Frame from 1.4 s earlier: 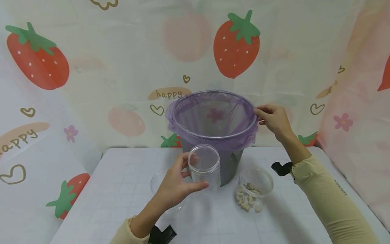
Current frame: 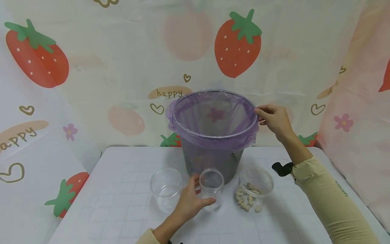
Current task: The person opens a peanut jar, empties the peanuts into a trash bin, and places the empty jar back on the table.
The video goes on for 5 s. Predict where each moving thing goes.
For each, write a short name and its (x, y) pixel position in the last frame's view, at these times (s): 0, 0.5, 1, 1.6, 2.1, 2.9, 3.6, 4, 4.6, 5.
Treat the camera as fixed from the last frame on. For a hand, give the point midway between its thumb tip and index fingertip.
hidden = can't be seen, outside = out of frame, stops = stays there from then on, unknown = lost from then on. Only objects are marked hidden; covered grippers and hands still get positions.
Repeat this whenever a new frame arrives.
left hand: (206, 182) (204, 184) (203, 184) (203, 184) (203, 184) (203, 182) (208, 175) (218, 175) (235, 181) (241, 185)
right hand: (249, 110) (249, 110) (249, 110) (249, 110) (249, 111) (250, 112) (258, 128) (263, 141) (262, 160) (260, 171)

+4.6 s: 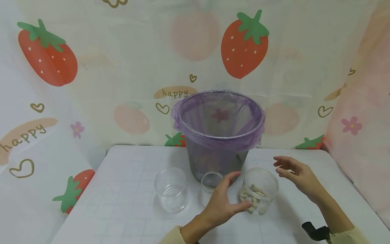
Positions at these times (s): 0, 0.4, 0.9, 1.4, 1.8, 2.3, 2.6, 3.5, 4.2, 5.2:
left hand: (240, 182) (246, 186) (244, 183) (245, 182) (246, 182) (246, 182) (246, 182) (246, 182) (246, 182) (249, 181)
right hand: (267, 161) (265, 173) (263, 182) stops

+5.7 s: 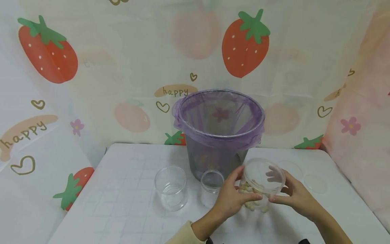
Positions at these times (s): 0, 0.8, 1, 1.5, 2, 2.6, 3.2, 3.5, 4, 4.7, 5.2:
clear plastic jar of peanuts: (261, 186) (253, 177) (249, 174) (235, 170) (218, 172) (217, 175) (218, 175) (219, 176) (221, 177) (222, 181) (223, 182)
clear round plastic jar lid: (264, 176) (256, 164) (251, 162) (237, 156) (219, 159) (218, 162) (219, 162) (219, 162) (223, 164) (229, 169) (229, 169)
left hand: (248, 174) (240, 166) (236, 165) (223, 162) (210, 166) (209, 167) (210, 168) (211, 168) (213, 170) (219, 172) (219, 173)
right hand: (261, 178) (254, 168) (250, 167) (237, 162) (222, 164) (220, 166) (222, 166) (224, 165) (231, 157) (214, 167) (214, 166)

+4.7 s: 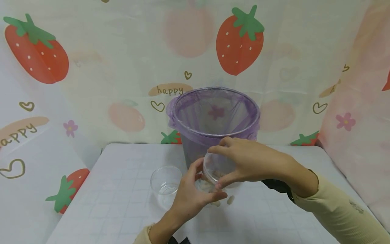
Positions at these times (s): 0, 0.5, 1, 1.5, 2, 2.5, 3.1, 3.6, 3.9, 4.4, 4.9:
right hand: (209, 166) (209, 166) (208, 167) (208, 166) (209, 164) (206, 169) (209, 175) (208, 165) (207, 163) (207, 163) (215, 176)

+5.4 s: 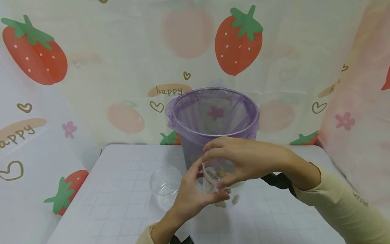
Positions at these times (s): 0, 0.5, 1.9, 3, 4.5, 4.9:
clear round plastic jar lid: (224, 167) (224, 166) (222, 164) (234, 154) (256, 143) (267, 143)
left hand: (217, 171) (217, 171) (215, 170) (212, 171) (210, 171) (208, 170)
right hand: (209, 173) (208, 164) (205, 163) (216, 152) (234, 140) (245, 139)

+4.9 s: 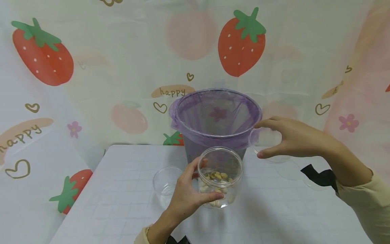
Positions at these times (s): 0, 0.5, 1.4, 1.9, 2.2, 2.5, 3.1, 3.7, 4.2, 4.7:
clear round plastic jar lid: (270, 144) (279, 149) (280, 169) (279, 180) (278, 184) (277, 186) (277, 188) stops
right hand: (248, 140) (258, 145) (261, 164) (261, 172) (260, 177) (260, 178) (259, 181) (260, 179) (265, 162) (271, 140)

